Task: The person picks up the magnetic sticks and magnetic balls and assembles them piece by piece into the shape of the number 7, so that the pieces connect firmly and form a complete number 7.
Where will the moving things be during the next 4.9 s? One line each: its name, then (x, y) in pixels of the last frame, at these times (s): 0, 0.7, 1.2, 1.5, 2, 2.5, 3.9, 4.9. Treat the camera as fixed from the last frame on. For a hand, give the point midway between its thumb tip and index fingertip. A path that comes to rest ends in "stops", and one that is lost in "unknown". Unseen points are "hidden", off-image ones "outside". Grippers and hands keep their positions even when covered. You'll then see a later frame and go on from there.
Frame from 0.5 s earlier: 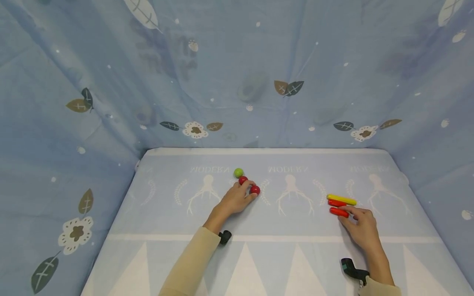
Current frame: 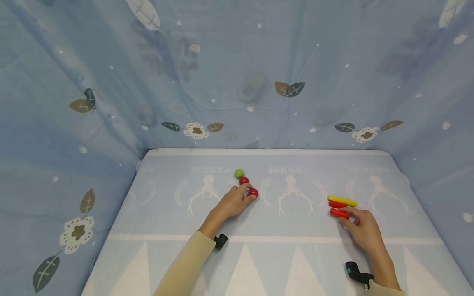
red magnetic ball: (253, 193) (230, 200) (219, 201) stops
short red magnetic stick: (340, 214) (306, 200) (284, 197) (275, 198) (257, 200) (241, 201) (232, 202) (232, 204)
left hand: (251, 193) (229, 200) (217, 202) stops
right hand: (337, 215) (304, 202) (283, 200) (273, 201) (255, 202) (239, 204) (231, 206) (243, 181)

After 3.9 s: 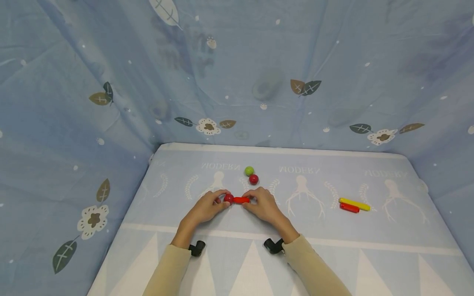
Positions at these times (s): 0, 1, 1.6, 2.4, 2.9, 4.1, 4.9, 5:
red magnetic ball: (253, 179) (253, 179) (253, 179) (254, 181) (257, 186) (258, 201) stops
right hand: (240, 203) (254, 179) (252, 179) (252, 182) (255, 186) (256, 203) stops

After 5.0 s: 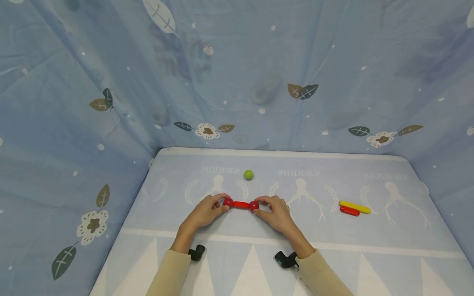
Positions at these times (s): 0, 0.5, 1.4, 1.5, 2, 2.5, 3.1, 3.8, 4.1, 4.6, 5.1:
short red magnetic stick: (350, 210) (350, 210) (350, 210) (350, 210) (350, 210) (349, 211) (349, 215) (346, 214) (333, 213) (297, 213) (264, 218)
right hand: (252, 207) (252, 206) (279, 203) (286, 204) (326, 209) (348, 213) (351, 217) (348, 216) (332, 213) (296, 214) (262, 221)

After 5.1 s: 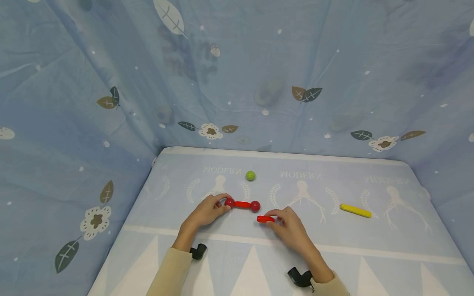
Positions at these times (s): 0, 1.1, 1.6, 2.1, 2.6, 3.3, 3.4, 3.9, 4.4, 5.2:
short red magnetic stick: (266, 219) (231, 243) stops
right hand: (264, 221) (228, 244) (228, 245) (228, 245) (246, 232) (290, 216) (297, 215) (323, 216) (350, 209) (348, 208)

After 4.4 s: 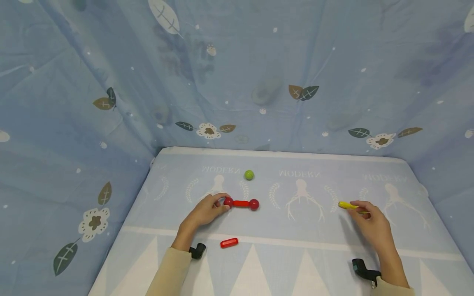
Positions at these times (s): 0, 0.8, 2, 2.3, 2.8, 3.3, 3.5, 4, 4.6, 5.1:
long yellow magnetic stick: (353, 207) (353, 206) (338, 209) (327, 206) (311, 203) (294, 203) (286, 204) (273, 209) (260, 217) (252, 225)
right hand: (348, 207) (346, 206) (333, 201) (324, 198) (309, 196) (293, 197) (286, 199) (273, 204) (259, 213) (252, 220)

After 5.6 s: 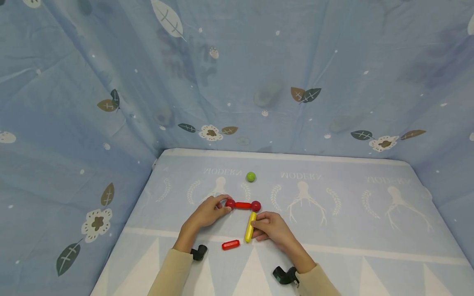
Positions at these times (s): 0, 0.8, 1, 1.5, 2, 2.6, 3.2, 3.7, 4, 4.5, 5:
short red magnetic stick: (231, 244) (231, 244) (231, 244) (231, 244) (231, 244) (231, 244) (231, 244) (231, 243) (233, 243) (238, 248) (240, 249)
left hand: (229, 206) (229, 205) (229, 205) (229, 205) (225, 208) (232, 240) (232, 245) (233, 245) (234, 247) (239, 251) (241, 250)

